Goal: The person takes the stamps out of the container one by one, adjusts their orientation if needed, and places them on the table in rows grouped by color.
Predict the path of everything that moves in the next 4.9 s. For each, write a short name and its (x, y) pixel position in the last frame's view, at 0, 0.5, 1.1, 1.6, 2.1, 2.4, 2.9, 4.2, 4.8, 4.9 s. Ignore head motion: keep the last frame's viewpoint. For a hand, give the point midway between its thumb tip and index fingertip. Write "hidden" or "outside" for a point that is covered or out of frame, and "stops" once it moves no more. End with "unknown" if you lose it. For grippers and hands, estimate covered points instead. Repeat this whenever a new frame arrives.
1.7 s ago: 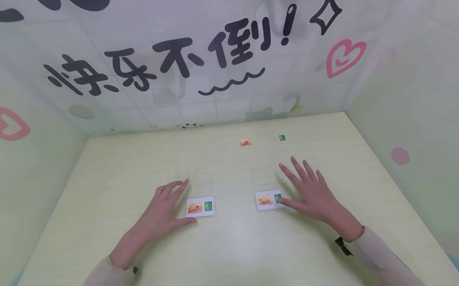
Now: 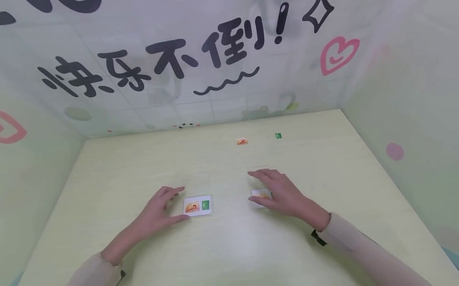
right hand: (244, 186) (233, 189) (221, 190) (211, 192) (204, 197) (201, 199) (196, 200) (190, 205) stops

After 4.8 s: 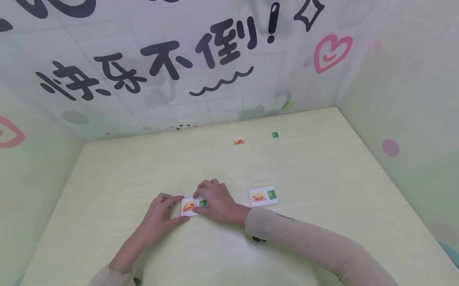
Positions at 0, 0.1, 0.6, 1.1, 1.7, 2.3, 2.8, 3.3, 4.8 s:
orange and cream stamp: (189, 206) (189, 206) (190, 206) (191, 205) (193, 201) (195, 196) (201, 192) (205, 189) (216, 173)
right hand: (188, 204) (188, 204) (186, 204) (188, 204) (190, 200) (193, 196) (198, 191) (202, 188) (214, 173)

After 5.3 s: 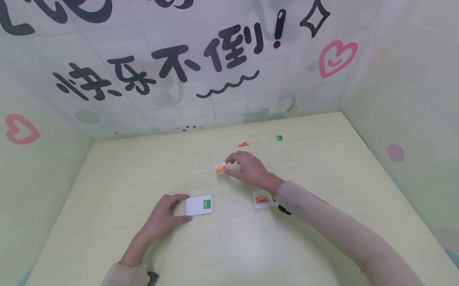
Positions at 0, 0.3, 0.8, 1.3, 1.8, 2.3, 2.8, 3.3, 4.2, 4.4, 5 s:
orange and cream stamp: (222, 168) (222, 165) (225, 157) (227, 150) (228, 146) (231, 143) stops
right hand: (219, 168) (219, 164) (222, 157) (224, 150) (225, 146) stops

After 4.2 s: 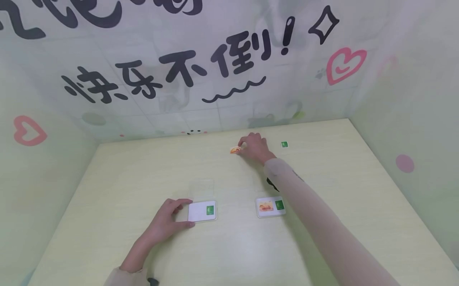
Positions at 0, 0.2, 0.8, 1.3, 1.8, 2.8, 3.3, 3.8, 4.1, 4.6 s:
right hand: (232, 150) (232, 150) (231, 149) (233, 147) (233, 148) (222, 167) (219, 178) (213, 190) (210, 196) (207, 204)

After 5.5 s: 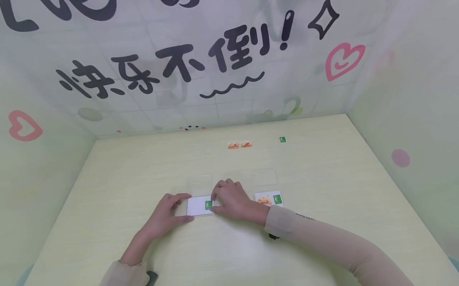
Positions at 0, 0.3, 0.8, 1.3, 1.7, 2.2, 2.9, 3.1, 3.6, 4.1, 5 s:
small green stamp: (209, 205) (209, 205) (208, 206) (207, 206) (207, 205) (207, 205) (206, 206) (206, 206) (211, 198) (219, 191) (232, 179)
right hand: (206, 206) (206, 207) (205, 207) (205, 207) (207, 204) (201, 205) (201, 208) (201, 208) (205, 200) (214, 193) (227, 182)

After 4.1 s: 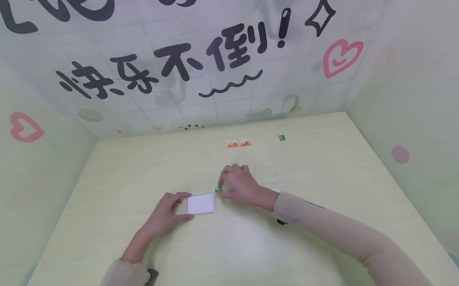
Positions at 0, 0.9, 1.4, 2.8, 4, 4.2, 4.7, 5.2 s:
small green stamp: (219, 189) (232, 177) (236, 172) (257, 154) (271, 142) (273, 141) stops
right hand: (214, 191) (226, 181) (231, 175) (252, 155) (266, 144) stops

